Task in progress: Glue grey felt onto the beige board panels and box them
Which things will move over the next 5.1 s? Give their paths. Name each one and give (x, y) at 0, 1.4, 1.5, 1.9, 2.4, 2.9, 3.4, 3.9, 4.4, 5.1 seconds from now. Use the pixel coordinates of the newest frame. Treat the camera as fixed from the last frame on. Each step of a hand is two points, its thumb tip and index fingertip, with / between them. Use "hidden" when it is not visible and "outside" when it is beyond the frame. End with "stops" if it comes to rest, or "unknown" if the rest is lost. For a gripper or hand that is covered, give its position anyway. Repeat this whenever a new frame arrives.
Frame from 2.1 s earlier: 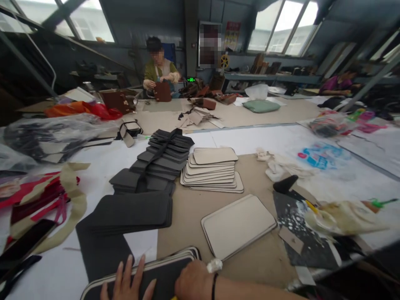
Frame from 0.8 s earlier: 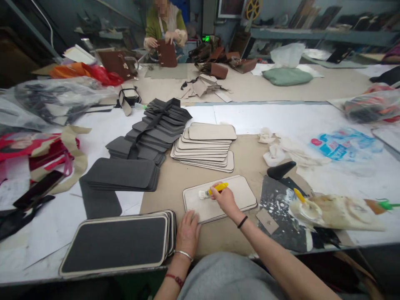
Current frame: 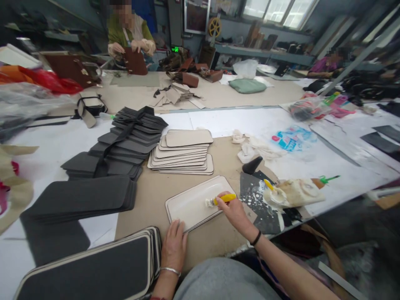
yellow-handled glue brush: (221, 200) (286, 198) (291, 197) (312, 210) (226, 204) (191, 200) (226, 193) (232, 192) (222, 198) (210, 186)
right hand: (219, 196)/(220, 199) (284, 200)/(282, 201) (288, 198)/(285, 198) (310, 205)/(306, 206) (223, 201)/(223, 202) (189, 195)/(191, 197) (221, 190)/(222, 192) (227, 191)/(228, 193) (222, 196)/(221, 195) (208, 183)/(207, 186)

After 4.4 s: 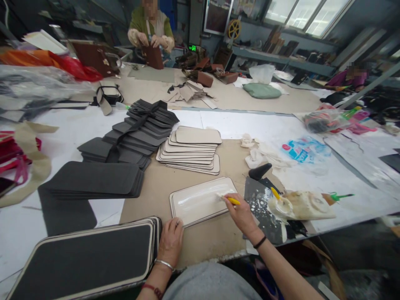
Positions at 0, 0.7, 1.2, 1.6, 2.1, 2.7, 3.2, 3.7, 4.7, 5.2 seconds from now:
yellow-handled glue brush: (229, 199) (217, 185) (206, 200) (235, 198) (250, 201) (199, 195) (248, 189) (233, 195) (276, 224) (220, 213)
right hand: (229, 197)/(227, 196) (215, 182)/(214, 185) (203, 197)/(202, 200) (230, 195)/(230, 198) (245, 199)/(245, 201) (200, 192)/(200, 194) (247, 187)/(245, 188) (231, 194)/(228, 195) (273, 224)/(269, 219) (217, 209)/(217, 209)

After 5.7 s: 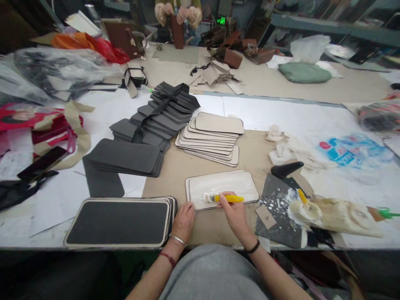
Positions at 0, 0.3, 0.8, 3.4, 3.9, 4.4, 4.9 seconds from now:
yellow-handled glue brush: (224, 198) (230, 187) (265, 180) (143, 150) (256, 204) (259, 182) (256, 181)
grey felt sheet: (124, 155) (124, 155) (124, 155) (109, 153) (197, 209) (224, 190) (225, 189)
left hand: (193, 211)/(196, 207) (193, 212)/(195, 207) (194, 213)/(196, 207) (131, 216)/(137, 212) (164, 208)/(164, 200) (197, 193)/(192, 200) (196, 194)/(193, 200)
right hand: (221, 195)/(220, 196) (229, 183)/(228, 186) (259, 175)/(258, 179) (141, 159)/(142, 155) (242, 214)/(244, 214) (252, 183)/(254, 186) (250, 184)/(252, 185)

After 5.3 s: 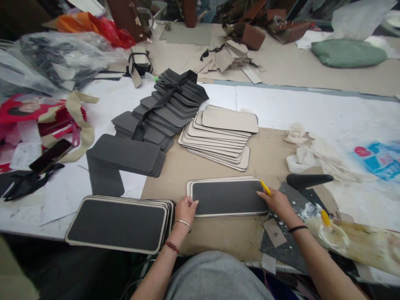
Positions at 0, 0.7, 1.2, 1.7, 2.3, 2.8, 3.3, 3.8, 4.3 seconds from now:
yellow-handled glue brush: (267, 190) (268, 191) (273, 187) (271, 191) (271, 193) (285, 197) (215, 203) (163, 221) (176, 215)
beige board panel: (228, 197) (228, 197) (231, 197) (227, 198) (225, 200) (234, 199) (159, 217) (114, 228) (128, 219)
grey felt sheet: (229, 197) (224, 197) (230, 197) (226, 199) (223, 200) (233, 199) (165, 212) (124, 222) (136, 215)
left hand: (197, 201)/(193, 207) (198, 201)/(193, 206) (195, 201)/(190, 197) (196, 197)/(191, 202) (197, 198)/(192, 201) (197, 198)/(194, 202) (92, 220)/(88, 222) (58, 222)/(51, 223) (78, 197)/(72, 196)
right hand: (260, 192)/(262, 196) (260, 193)/(266, 194) (259, 191)/(263, 198) (260, 194)/(265, 201) (260, 195)/(267, 201) (269, 198)/(276, 205) (198, 210)/(211, 216) (145, 235)/(160, 239) (166, 221)/(174, 228)

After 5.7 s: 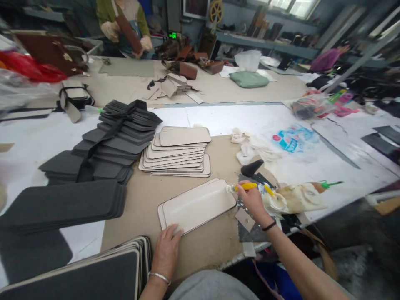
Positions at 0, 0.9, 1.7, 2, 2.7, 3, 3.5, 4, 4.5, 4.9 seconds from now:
yellow-handled glue brush: (241, 187) (285, 203) (304, 214) (313, 232) (190, 198) (230, 183) (242, 186) (196, 218) (185, 215) (238, 195)
right hand: (238, 185)/(237, 186) (284, 206)/(281, 207) (306, 208)/(307, 212) (302, 223)/(306, 228) (186, 195)/(190, 195) (226, 179)/(228, 181) (238, 184)/(239, 185) (194, 217)/(193, 218) (181, 212)/(182, 213) (237, 192)/(236, 193)

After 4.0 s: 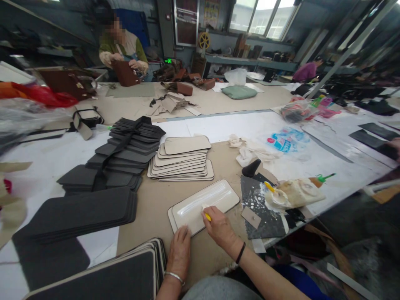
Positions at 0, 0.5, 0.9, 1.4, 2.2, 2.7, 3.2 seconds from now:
yellow-handled glue brush: (206, 215) (196, 213) (243, 193) (223, 216) (212, 216) (247, 196) (200, 199)
left hand: (184, 240)/(192, 232) (187, 240)/(190, 236) (185, 240)/(191, 236) (185, 239)/(189, 239) stops
right hand: (205, 214)/(203, 216) (192, 210)/(193, 212) (242, 189)/(241, 192) (219, 218)/(217, 217) (208, 215)/(207, 217) (245, 192)/(245, 194) (199, 194)/(198, 198)

